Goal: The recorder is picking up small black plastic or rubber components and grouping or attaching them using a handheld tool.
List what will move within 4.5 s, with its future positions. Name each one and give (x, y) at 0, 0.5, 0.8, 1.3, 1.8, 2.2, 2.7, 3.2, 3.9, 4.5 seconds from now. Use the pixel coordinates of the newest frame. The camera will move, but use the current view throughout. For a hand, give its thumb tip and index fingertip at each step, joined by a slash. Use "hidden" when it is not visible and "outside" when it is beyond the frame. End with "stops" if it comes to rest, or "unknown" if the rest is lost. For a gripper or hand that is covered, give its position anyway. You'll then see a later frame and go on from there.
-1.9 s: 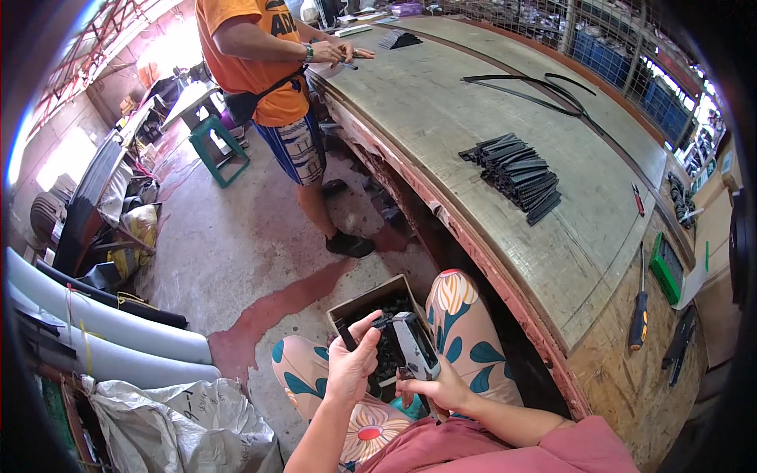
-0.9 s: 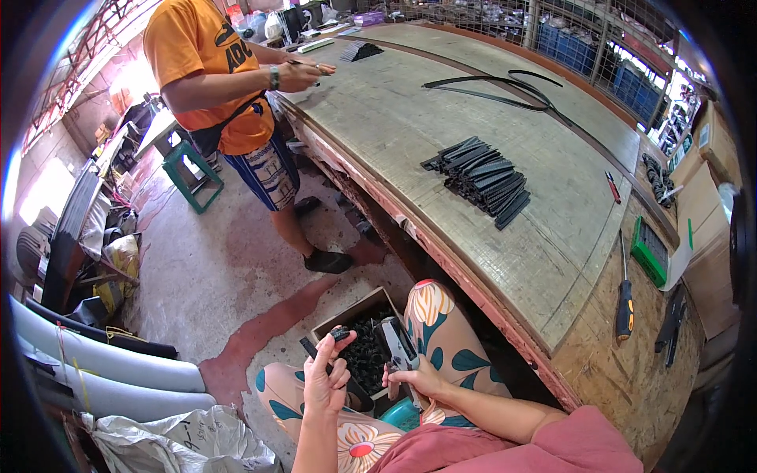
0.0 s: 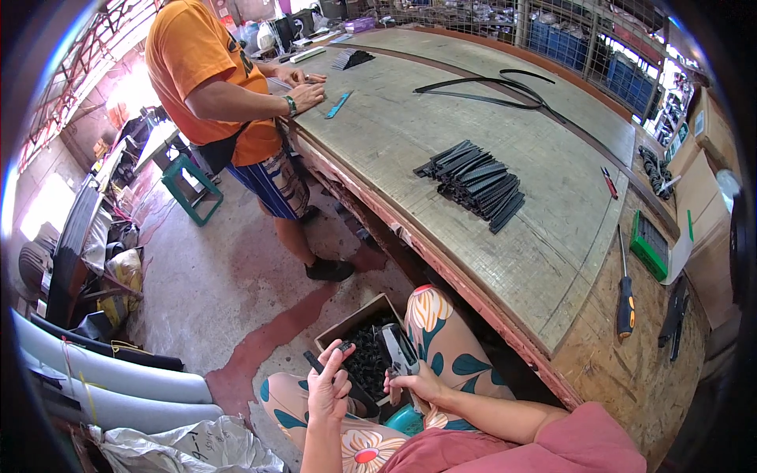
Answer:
black rubber strip loop: (316, 364) (317, 364) (318, 364) (320, 365) (321, 365) (341, 377) (349, 377) (356, 378) (353, 374) (363, 376)

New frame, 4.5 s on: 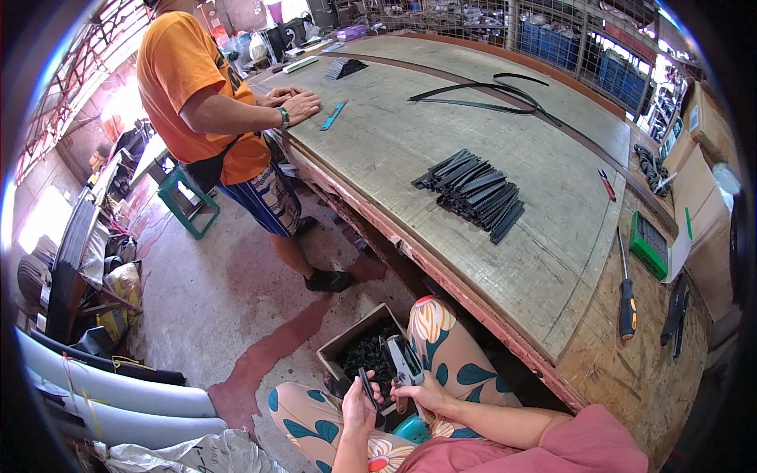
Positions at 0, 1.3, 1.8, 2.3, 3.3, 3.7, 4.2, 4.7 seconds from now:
grey metal plier stapler: (405, 363) (404, 363) (403, 363) (404, 364) (405, 344) (395, 344) (401, 338) (396, 357)
black rubber strip loop: (368, 388) (371, 376) (371, 374) (370, 374) (368, 376) (380, 395) (393, 394) (380, 393)
black rubber strip loop: hidden (361, 377) (359, 378) (359, 379) (351, 396) (357, 418) (373, 426) (351, 417)
left hand: (358, 378)/(372, 373) (368, 377)/(372, 375) (368, 377)/(374, 375) (368, 378)/(373, 374) (368, 386)/(372, 391) (379, 404)/(382, 407) (399, 422)/(395, 419) (378, 405)/(373, 400)
right hand: (396, 390)/(394, 390) (397, 392)/(394, 388) (398, 391)/(393, 389) (397, 391)/(395, 391) (395, 377)/(390, 374) (380, 375)/(380, 366) (387, 371)/(386, 360) (391, 387)/(391, 382)

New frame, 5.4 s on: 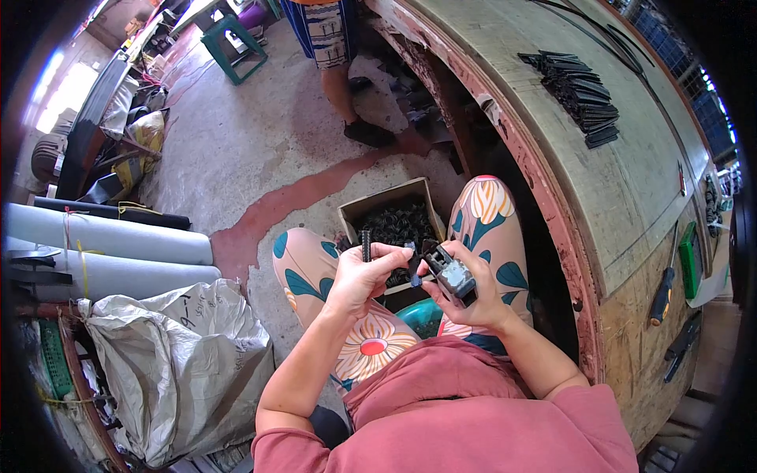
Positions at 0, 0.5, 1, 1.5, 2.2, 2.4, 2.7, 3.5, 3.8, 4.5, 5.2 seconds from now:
grey metal plier stapler: (450, 276) (453, 243) (454, 240) (446, 240) (397, 292) (399, 292) (401, 292) (439, 297) (442, 269) (438, 285) (459, 222)
black rubber strip loop: (413, 263) (418, 250) (419, 247) (408, 247) (358, 258) (363, 260) (367, 261) (405, 257) (406, 231) (392, 223) hidden
black rubber strip loop: (367, 247) (372, 255) (377, 260) (365, 260) (328, 268) (334, 271) (338, 273) (372, 273) (385, 273) (354, 222) (414, 248)
left hand: (404, 251)/(404, 256) (412, 253)/(409, 255) (414, 254)/(411, 253) (402, 253)/(399, 250) (349, 272)/(344, 266) (353, 274)/(349, 267) (357, 276)/(354, 268) (421, 281)/(438, 283) (400, 263)/(416, 266) (364, 209)/(400, 205) (408, 257)/(411, 226)
right hand: (430, 284)/(435, 256) (430, 266)/(440, 252) (428, 262)/(437, 251) (419, 265)/(429, 251) (422, 306)/(416, 274) (423, 306)/(418, 274) (426, 306)/(420, 273) (405, 335)/(411, 322) (417, 310)/(414, 301) (425, 319)/(423, 307) (431, 255)/(434, 242)

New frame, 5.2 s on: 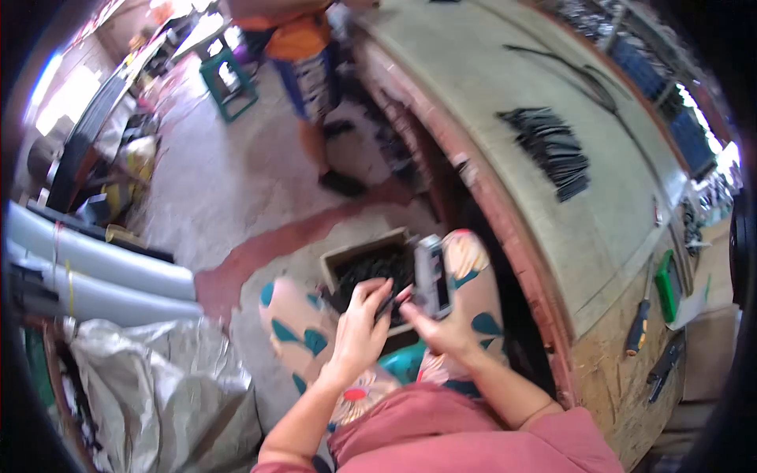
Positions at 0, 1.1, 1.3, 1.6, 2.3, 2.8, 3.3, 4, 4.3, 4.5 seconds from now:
grey metal plier stapler: (431, 279) (431, 275) (434, 272) (423, 284) (436, 323) (433, 301) (432, 289) (424, 303) (386, 343) (377, 346)
black rubber strip loop: (388, 305) (395, 332) (403, 334) (407, 342) (386, 312) (394, 308) (398, 305) (378, 305) (335, 311) (339, 318)
left hand: (383, 313)/(385, 285) (380, 360)/(376, 357) (390, 362)/(391, 354) (401, 365)/(401, 355) (382, 300)/(380, 300) (389, 306)/(387, 303) (392, 312)/(389, 306) (371, 312)/(369, 307) (328, 319)/(326, 315) (332, 329)/(328, 326)
right hand: (404, 311)/(407, 299) (408, 305)/(410, 297) (411, 302)/(410, 295) (404, 318)/(404, 308) (408, 332)/(412, 312) (405, 327)/(409, 306) (405, 320)/(408, 304) (402, 328)/(409, 309) (404, 357)/(400, 326) (399, 359)/(393, 328)

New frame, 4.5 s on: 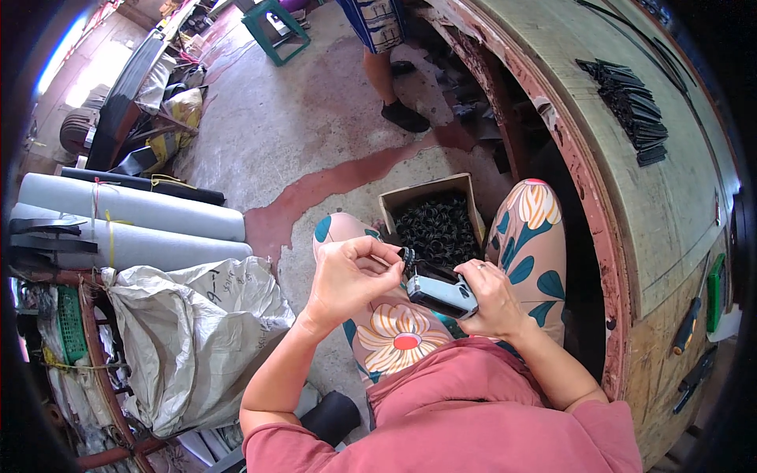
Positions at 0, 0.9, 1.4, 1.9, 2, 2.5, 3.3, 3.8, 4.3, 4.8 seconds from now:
grey metal plier stapler: (441, 291) (445, 288) (467, 285) (474, 249) (470, 254) (512, 230) (482, 199) stops
black rubber strip loop: (408, 255) (423, 255) (443, 240) (447, 211) (448, 208) (446, 195) (441, 211) (444, 209) stops
left hand: (398, 266)/(394, 262) (408, 262)/(407, 257) (439, 286)/(451, 275) (417, 208)/(436, 190) (431, 205)/(444, 187) (429, 192)/(440, 176) (432, 209)/(434, 210) (435, 208)/(439, 209) (441, 212)/(443, 211) (440, 214)/(441, 211)
right hand: (462, 309)/(462, 274) (464, 308)/(464, 275) (440, 320)/(441, 299) (453, 291)/(450, 284) (450, 294)/(449, 284) (480, 261)/(479, 252) (466, 223)/(461, 223) stops

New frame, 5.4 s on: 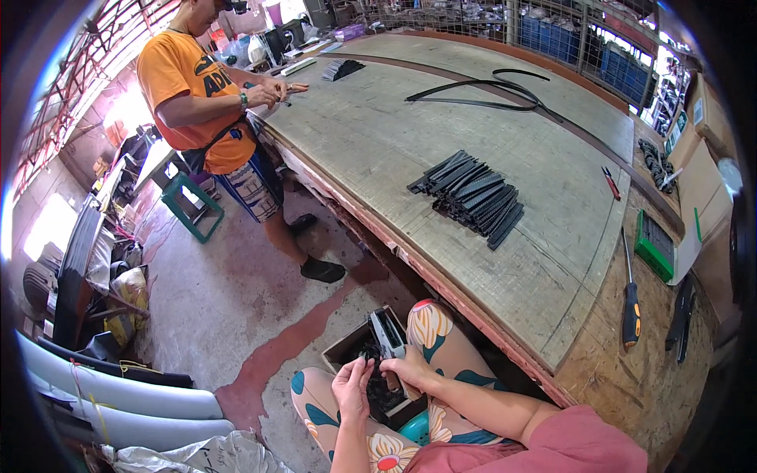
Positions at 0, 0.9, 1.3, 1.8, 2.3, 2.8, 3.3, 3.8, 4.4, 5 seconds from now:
black rubber strip loop: (365, 355) (365, 356) (366, 356) (366, 357) (366, 356) (353, 348) stops

